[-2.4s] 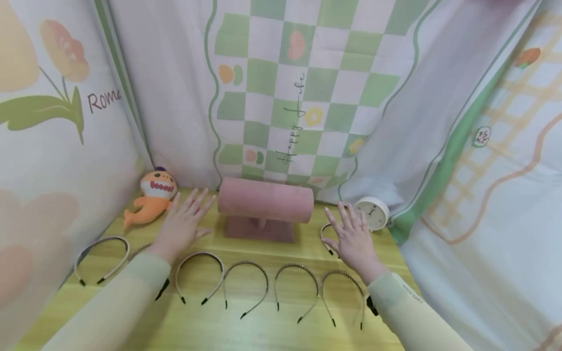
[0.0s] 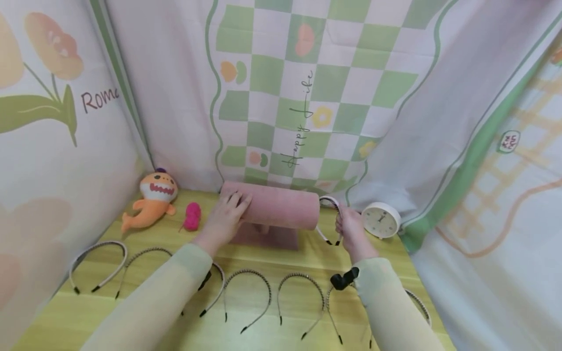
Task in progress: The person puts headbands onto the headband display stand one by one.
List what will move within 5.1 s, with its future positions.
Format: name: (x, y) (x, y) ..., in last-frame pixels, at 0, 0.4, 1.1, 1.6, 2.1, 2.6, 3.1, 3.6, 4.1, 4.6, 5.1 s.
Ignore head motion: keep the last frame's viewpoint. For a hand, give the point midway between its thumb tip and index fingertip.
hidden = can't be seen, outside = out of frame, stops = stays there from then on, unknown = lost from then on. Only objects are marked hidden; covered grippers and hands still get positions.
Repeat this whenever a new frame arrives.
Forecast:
white headband with dark teeth: (330, 215) (329, 220) (325, 212) (324, 205) (322, 203) (319, 203) (307, 203) (314, 203) (311, 203) (294, 207) (295, 207)
right hand: (347, 207) (343, 206) (339, 202) (338, 190) (333, 186) (330, 184) (319, 182) (327, 182) (322, 183) (306, 194) (302, 211)

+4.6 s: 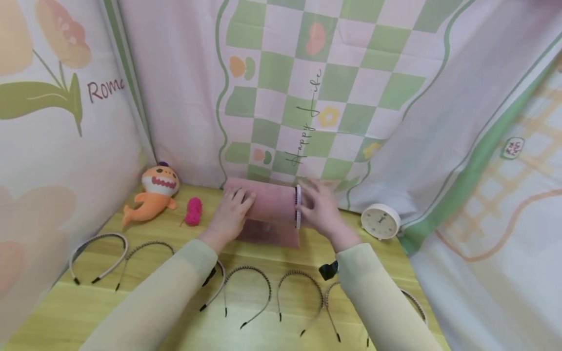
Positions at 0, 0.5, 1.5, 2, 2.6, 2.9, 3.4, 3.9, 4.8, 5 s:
white headband with dark teeth: (299, 206) (299, 205) (270, 203) stops
white headband with dark teeth: (415, 305) (415, 305) (415, 305) (415, 305) (415, 305) (415, 305) (394, 309) (391, 254) (336, 214) (330, 214)
right hand: (310, 193) (306, 210) (279, 202) (278, 202) (372, 228) (406, 281) (414, 292) (416, 248) (349, 203) (341, 201)

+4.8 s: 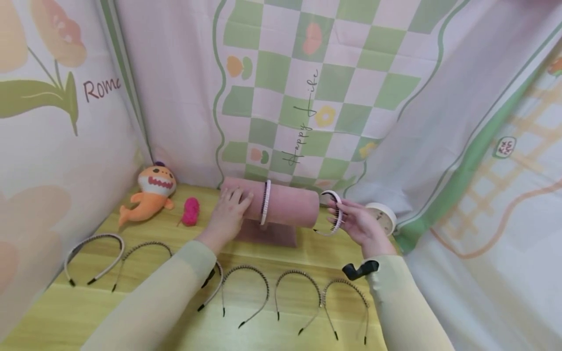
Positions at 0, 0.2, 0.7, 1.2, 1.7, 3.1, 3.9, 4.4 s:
white headband with dark teeth: (333, 212) (328, 212) (320, 205) (305, 204) (294, 206) (277, 204) stops
right hand: (346, 202) (338, 200) (331, 191) (321, 185) (307, 197) (301, 213) (365, 286) (374, 282)

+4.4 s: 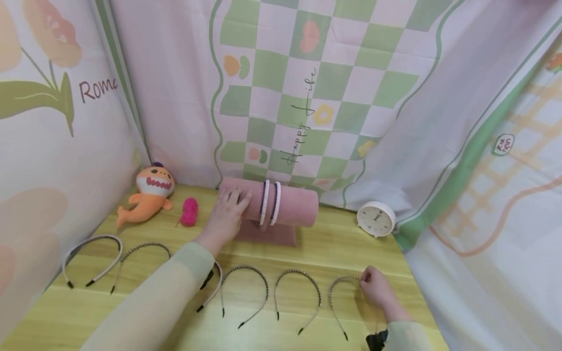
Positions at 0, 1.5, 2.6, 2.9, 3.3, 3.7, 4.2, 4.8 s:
thin beaded headband: (350, 297) (329, 228) (307, 202) (306, 205) (305, 204) (305, 204) (303, 203) (288, 201)
right hand: (374, 281) (350, 219) (322, 197) (322, 200) (317, 206) (313, 221) (310, 216) (296, 212)

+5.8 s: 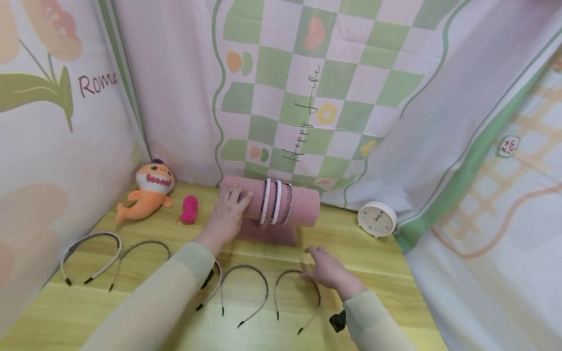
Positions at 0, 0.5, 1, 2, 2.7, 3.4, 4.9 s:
thin beaded headband: (297, 293) (308, 290) (348, 250) (321, 205) (307, 205) (304, 205) (291, 200)
right hand: (314, 260) (327, 272) (352, 233) (335, 196) (319, 202) (314, 212) (290, 218)

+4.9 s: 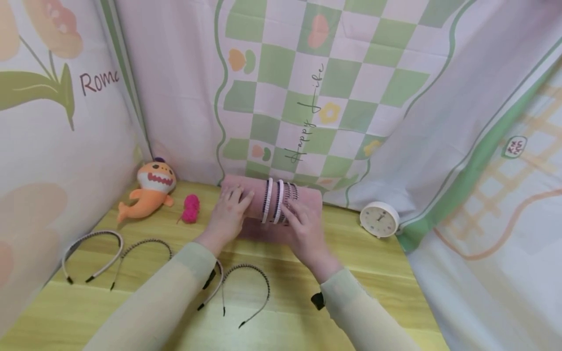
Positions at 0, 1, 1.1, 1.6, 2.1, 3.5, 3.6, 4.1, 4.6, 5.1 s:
thin beaded headband: (247, 289) (261, 290) (262, 289) (303, 262) (344, 231) (309, 206) (308, 205) (303, 205) (297, 205) (298, 205)
right hand: (292, 218) (281, 270) (281, 268) (322, 265) (358, 235) (319, 202) (320, 203) (315, 210) stops

